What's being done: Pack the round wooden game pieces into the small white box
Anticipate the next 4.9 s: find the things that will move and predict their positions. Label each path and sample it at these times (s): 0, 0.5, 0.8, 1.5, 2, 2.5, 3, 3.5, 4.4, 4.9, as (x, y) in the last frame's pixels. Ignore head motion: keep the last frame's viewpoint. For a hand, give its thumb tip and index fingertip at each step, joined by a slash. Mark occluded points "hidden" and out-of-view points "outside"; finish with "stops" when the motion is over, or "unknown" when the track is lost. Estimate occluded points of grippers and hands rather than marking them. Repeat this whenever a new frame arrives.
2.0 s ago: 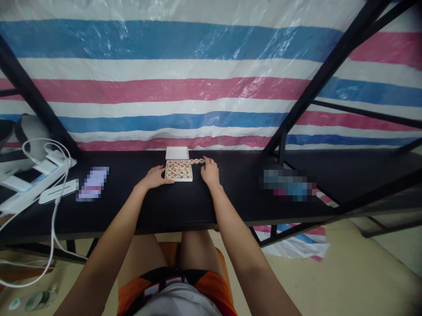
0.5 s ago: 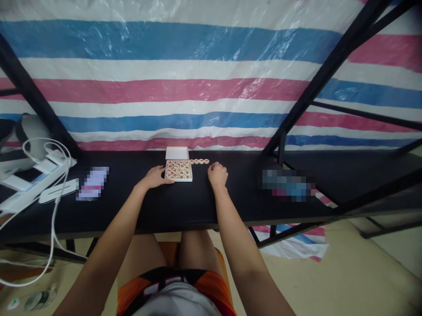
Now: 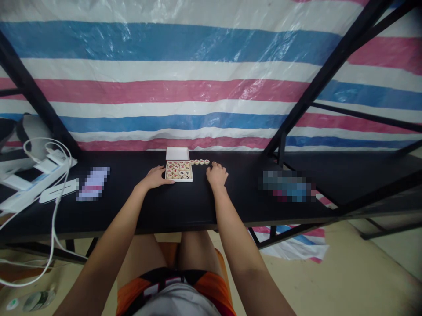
right hand: (211, 168)/(212, 164) (209, 168)/(210, 163) (209, 168)/(208, 164) (183, 172)/(179, 169) (184, 173)/(182, 169) (211, 165)/(210, 164) (215, 170)/(215, 165) (213, 168)/(211, 166) (190, 167)/(187, 163) (188, 172)/(183, 169)

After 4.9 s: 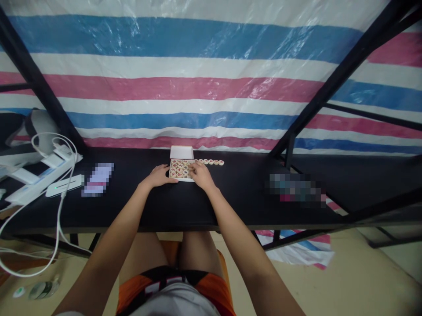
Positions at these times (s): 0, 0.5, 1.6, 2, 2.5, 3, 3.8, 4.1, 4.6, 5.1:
round wooden game piece: (222, 162) (222, 162) (221, 162) (210, 166) (204, 166) stops
right hand: (192, 171)/(188, 168) (198, 167)/(194, 164) (217, 169)/(217, 161) (212, 169)/(209, 163) (206, 168)/(199, 162) (178, 174)/(176, 170) (177, 176)/(177, 175) stops

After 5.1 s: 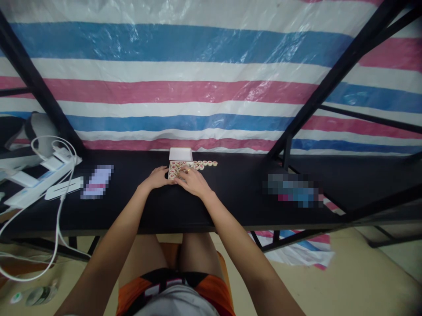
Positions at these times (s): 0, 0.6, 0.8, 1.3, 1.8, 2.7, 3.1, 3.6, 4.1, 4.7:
round wooden game piece: hidden hidden hidden hidden hidden hidden (182, 174) (212, 168) stops
right hand: (175, 179)/(176, 177) (213, 172)/(211, 166) (213, 170)/(209, 168) (212, 174)/(206, 164) (201, 170)/(196, 165) (178, 178)/(175, 175) (180, 174)/(179, 175) (215, 173)/(212, 167) (215, 173)/(211, 164) (216, 171)/(214, 162)

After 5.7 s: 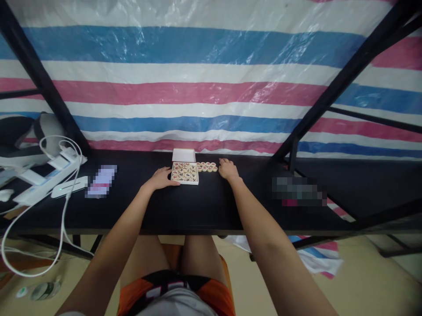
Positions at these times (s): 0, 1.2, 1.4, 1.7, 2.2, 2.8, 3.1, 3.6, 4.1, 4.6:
round wooden game piece: hidden hidden hidden (185, 172) (212, 170) (206, 172) stops
round wooden game piece: hidden hidden hidden hidden hidden hidden hidden (181, 173) (212, 172) (206, 169)
right hand: (221, 166)/(219, 160) (207, 182)/(196, 173) (200, 175)/(193, 169) (185, 172)/(183, 169) (210, 171)/(209, 170) (204, 172)/(204, 169) (176, 180)/(171, 177) (182, 175)/(178, 173) (213, 174)/(211, 172) (206, 169)/(203, 168)

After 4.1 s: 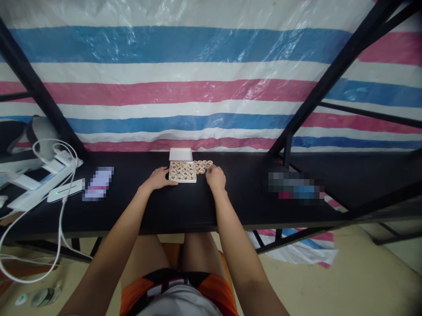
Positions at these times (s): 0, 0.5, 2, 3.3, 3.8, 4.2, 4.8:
right hand: (210, 172)/(208, 170) (202, 167)/(199, 166) (215, 168)/(217, 168) (186, 173)/(184, 173) (195, 169)/(191, 164) (197, 169)/(193, 164) (198, 171)/(194, 167)

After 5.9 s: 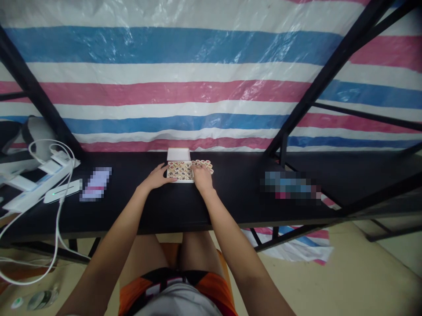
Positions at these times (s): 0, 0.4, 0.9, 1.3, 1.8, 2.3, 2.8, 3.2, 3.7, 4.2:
round wooden game piece: hidden hidden hidden hidden hidden (180, 175) (197, 169) (196, 173) stops
left hand: (177, 180)/(170, 165) (178, 178)/(175, 166) (178, 177)/(177, 170) (178, 176)/(180, 173) (176, 174)/(178, 170) (176, 174)/(179, 172) (173, 173)/(174, 169) stops
right hand: (195, 171)/(191, 169) (195, 171)/(189, 167) (183, 175)/(178, 175) (180, 175)/(177, 172) (179, 175)/(178, 174) (177, 176)/(176, 173) (197, 168)/(197, 165) (195, 173)/(196, 172) (206, 170)/(204, 170) (209, 171)/(208, 172)

